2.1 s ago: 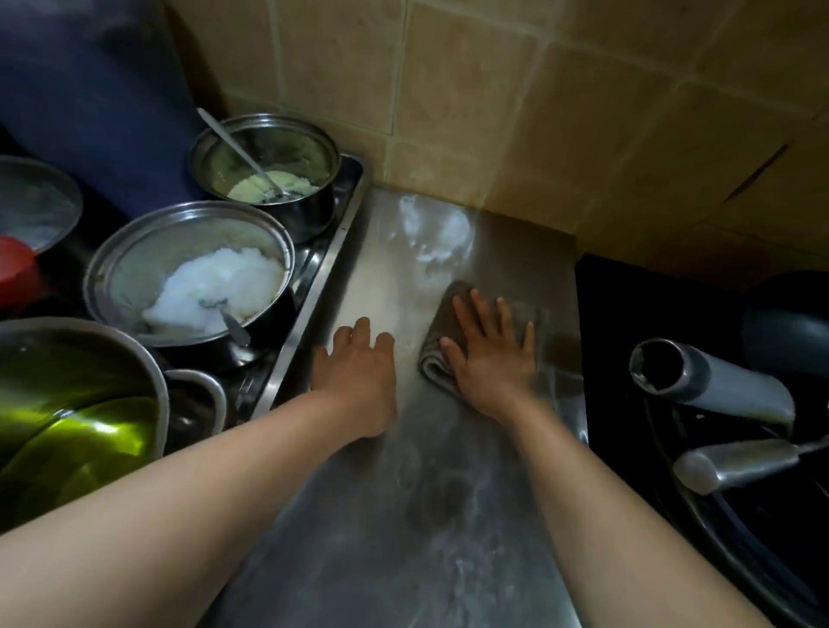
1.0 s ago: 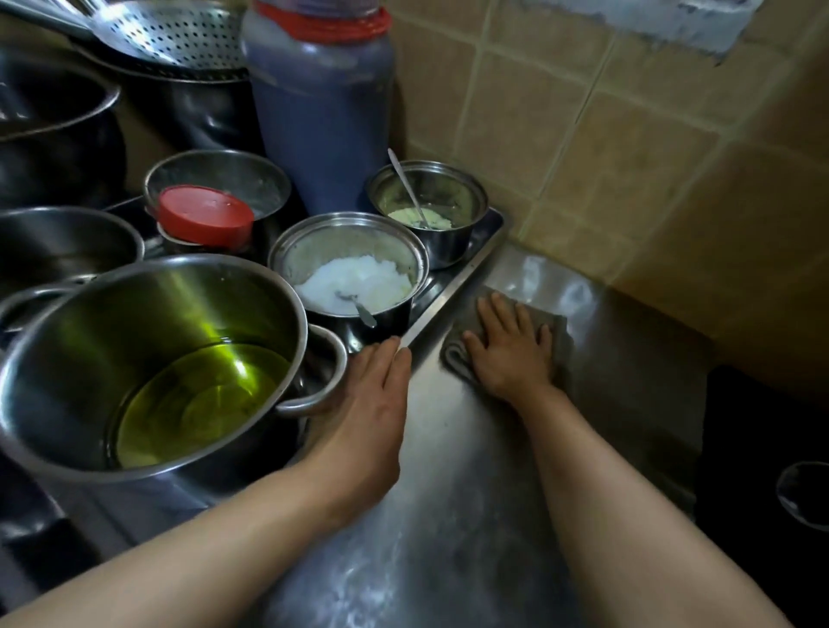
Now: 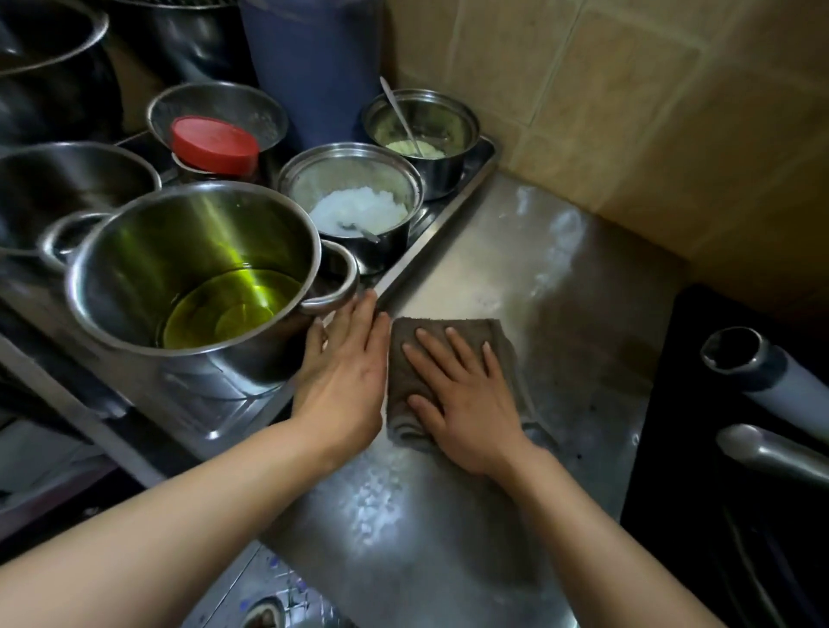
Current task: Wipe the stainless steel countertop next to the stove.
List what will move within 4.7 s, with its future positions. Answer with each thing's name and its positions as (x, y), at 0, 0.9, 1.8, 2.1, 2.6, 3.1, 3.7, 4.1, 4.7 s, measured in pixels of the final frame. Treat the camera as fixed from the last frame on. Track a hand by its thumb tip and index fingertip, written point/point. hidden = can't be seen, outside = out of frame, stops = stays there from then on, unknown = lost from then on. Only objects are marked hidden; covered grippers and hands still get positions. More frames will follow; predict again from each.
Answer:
gray-brown cleaning cloth: (453, 378) (574, 471) (546, 434) (497, 408) (451, 364) (423, 342) (376, 414) (371, 417) (348, 487)
left hand: (377, 367)/(384, 293) (487, 454)/(491, 386) (439, 463)/(429, 395) (394, 448)/(378, 392) (361, 466)/(340, 396) (276, 496)/(271, 411) (212, 523)/(221, 438) (214, 549)/(213, 461) (213, 594)/(178, 504)
right hand: (414, 396)/(405, 339) (532, 460)/(562, 405) (499, 430)/(516, 371) (455, 420)/(451, 359) (405, 368)/(402, 316) (372, 337)/(383, 293) (326, 411)/(340, 352) (315, 426)/(325, 366) (247, 551)/(213, 478)

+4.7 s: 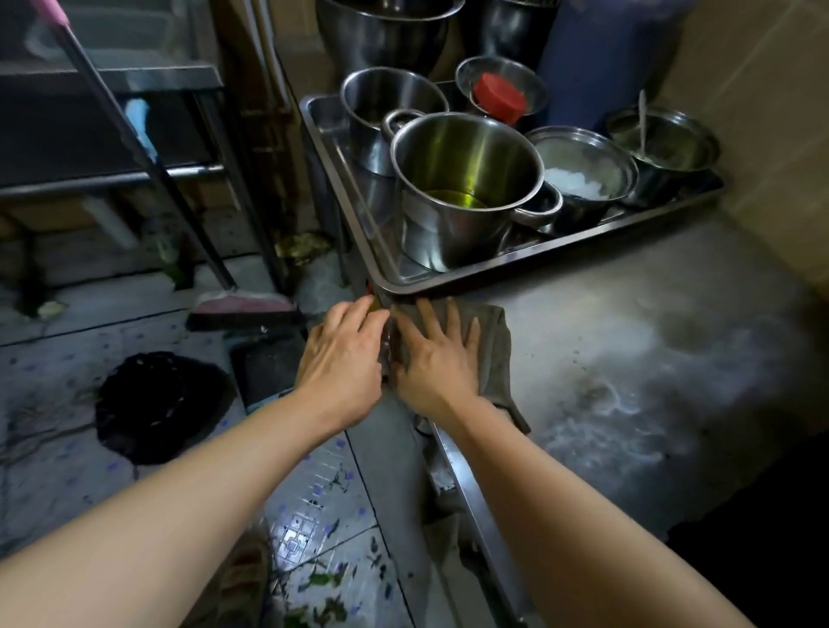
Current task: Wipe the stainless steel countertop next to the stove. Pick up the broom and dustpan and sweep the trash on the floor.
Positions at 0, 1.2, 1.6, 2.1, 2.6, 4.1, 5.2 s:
gray-brown cleaning cloth: (469, 360) (531, 511) (566, 500) (632, 478) (619, 496) (510, 372) (508, 393)
left hand: (377, 353)/(384, 293) (436, 457)/(454, 396) (477, 455)/(505, 403) (537, 464)/(563, 419) (495, 485)/(526, 439) (399, 418)/(430, 357) (267, 405)/(251, 323)
right hand: (392, 355)/(395, 302) (486, 561)/(482, 471) (537, 518)/(536, 440) (619, 486)/(646, 449) (600, 505)/(635, 481) (514, 433)/(512, 379) (339, 374)/(358, 312)

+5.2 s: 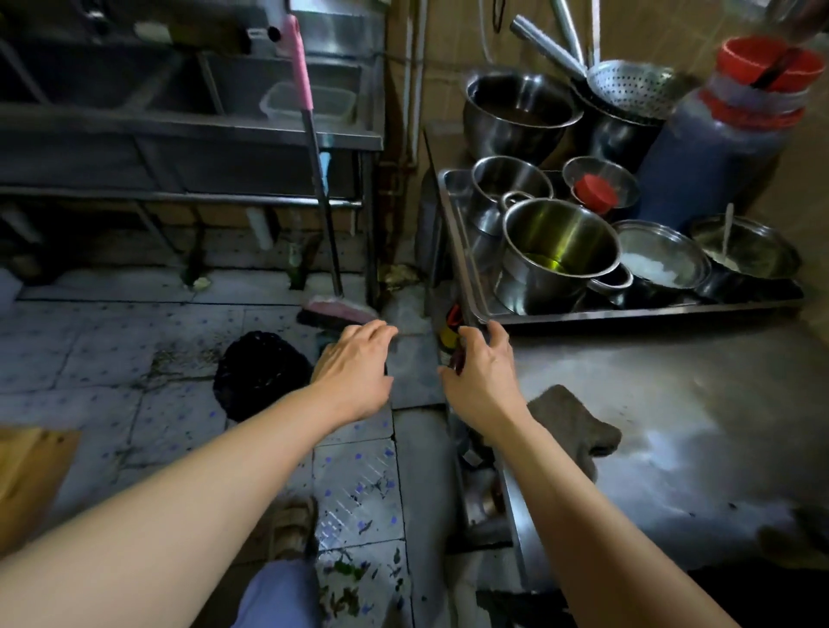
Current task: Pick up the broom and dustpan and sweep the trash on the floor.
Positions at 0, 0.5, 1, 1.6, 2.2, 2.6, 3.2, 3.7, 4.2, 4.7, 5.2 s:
broom with pink grip: (319, 181) (319, 181) (319, 181) (319, 181) (319, 181) (319, 181) (319, 181) (330, 172) (334, 189) (337, 192) (338, 198)
blue long-handled dustpan: (349, 367) (349, 367) (349, 367) (349, 367) (349, 367) (349, 367) (349, 367) (307, 285) (304, 292) stops
left hand: (394, 371)/(395, 317) (298, 230)/(301, 195) (281, 156)/(281, 128) (290, 125)/(298, 101) (266, 133)/(292, 115) (261, 142)/(288, 124) (305, 167)/(331, 153) (325, 182)/(338, 179) (330, 191)/(339, 187) stops
right hand: (444, 364)/(463, 327) (329, 231)/(354, 204) (314, 164)/(337, 142) (327, 142)/(354, 128) (288, 159)/(327, 153) (278, 148)/(319, 148) (299, 151)/(328, 154) (315, 139)/(319, 147) (326, 152)/(332, 159) (332, 154)/(336, 161) (334, 160)/(336, 168)

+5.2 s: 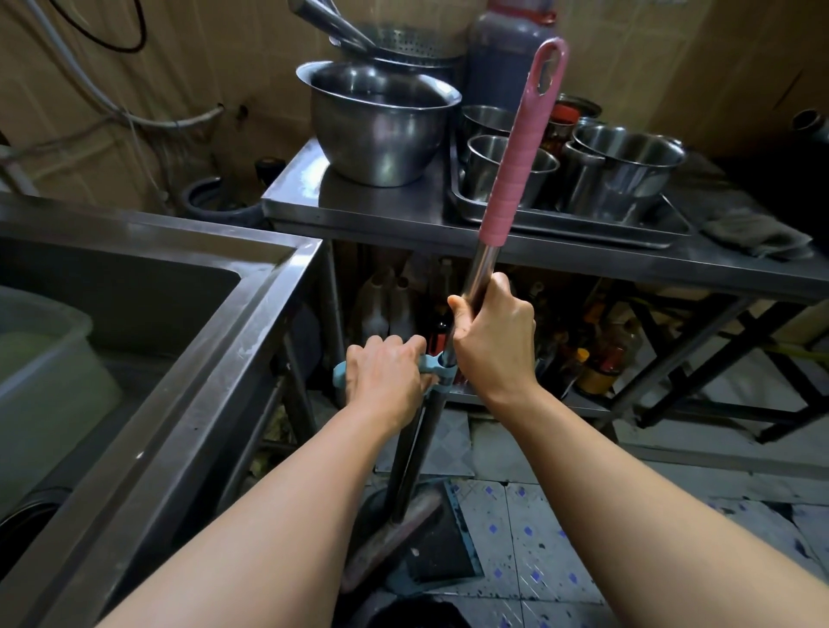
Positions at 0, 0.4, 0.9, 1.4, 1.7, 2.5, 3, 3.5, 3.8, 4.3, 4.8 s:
broom with pink grip: (457, 339) (506, 350) (503, 373) (581, 290) (646, 284) (625, 359) (582, 381) (554, 477) (566, 530) (653, 581) outside
blue long-handled dustpan: (427, 533) (417, 545) (421, 526) (446, 538) (446, 538) (446, 538) (446, 538) (446, 538) (438, 522) (460, 518) (607, 527)
left hand: (433, 359)/(418, 347) (408, 366)/(392, 353) (422, 375)/(403, 343) (667, 189)/(636, 164) (774, 139)/(740, 125) (788, 264)/(785, 243) (707, 296)/(718, 265) (522, 397)/(509, 341) (439, 428)/(416, 385) (454, 404)/(454, 392) (699, 410)/(699, 396)
right hand: (454, 289)/(472, 293) (508, 300)/(524, 303) (489, 347)/(509, 342) (549, 289)/(571, 263) (605, 285)/(630, 275) (575, 349)/(580, 377) (523, 384)/(537, 397) (556, 448)/(537, 440) (566, 481)/(560, 481) (662, 526)/(670, 536) outside

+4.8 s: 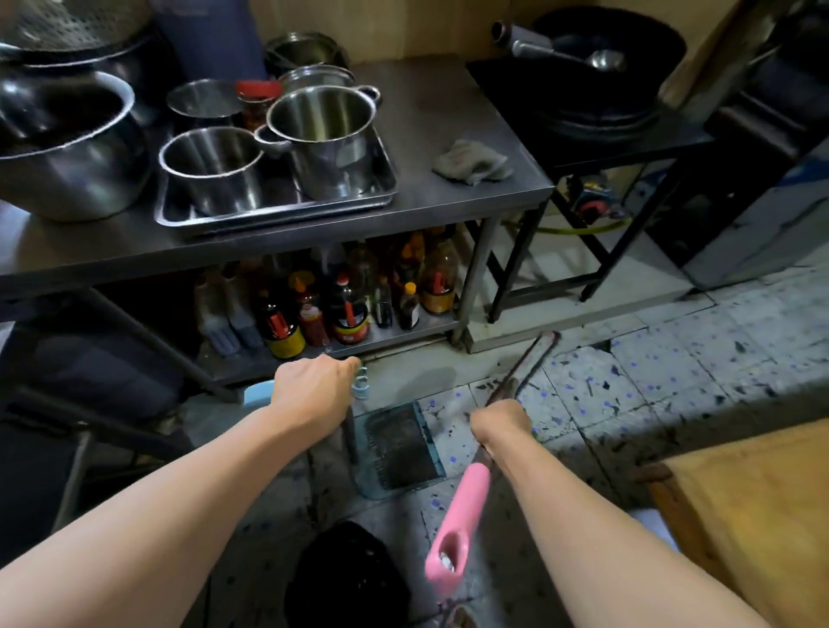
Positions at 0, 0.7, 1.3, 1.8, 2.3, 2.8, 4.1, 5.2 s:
broom with pink grip: (486, 451) (631, 373) (652, 330) (678, 348) (712, 323) (743, 289) outside (746, 328)
blue long-handled dustpan: (391, 447) (517, 385) (563, 326) (605, 328) (624, 305) (662, 282) (781, 280) (707, 287)
left hand: (341, 382)/(346, 368) (556, 290)/(549, 269) (632, 224)/(626, 211) (679, 228)/(670, 214) (709, 199)/(703, 190) (749, 170)/(745, 162) outside (819, 182)/(814, 168)
right hand: (483, 418)/(492, 420) (621, 359)/(631, 366) (644, 316)/(642, 327) (676, 334)/(669, 344) (712, 313)/(707, 316) (738, 283)/(735, 286) outside (755, 322)/(746, 330)

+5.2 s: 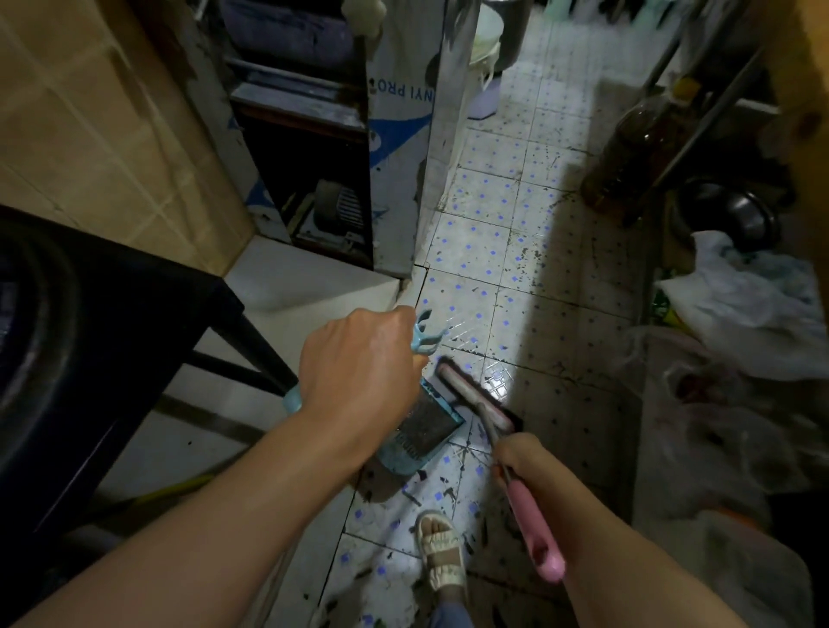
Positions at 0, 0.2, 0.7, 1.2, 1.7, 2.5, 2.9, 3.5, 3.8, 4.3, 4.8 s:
broom with pink grip: (503, 460) (517, 459) (587, 389) (538, 440) (462, 604) (478, 477) (470, 515) outside outside outside outside
blue long-handled dustpan: (422, 427) (430, 441) (537, 337) (495, 377) outside (364, 584) (362, 604) outside outside outside outside
left hand: (427, 337)/(401, 335) (439, 346)/(413, 344) (530, 282)/(513, 275) (497, 312)/(478, 306) (344, 507)/(310, 508) (369, 477)/(334, 493) (361, 501)/(331, 522) outside outside outside outside
right hand: (505, 449)/(502, 453) (519, 454)/(510, 455) (579, 388)/(578, 386) (536, 434)/(530, 442) (461, 599)/(454, 597) (470, 468)/(469, 474) (465, 512)/(473, 507) outside outside outside outside

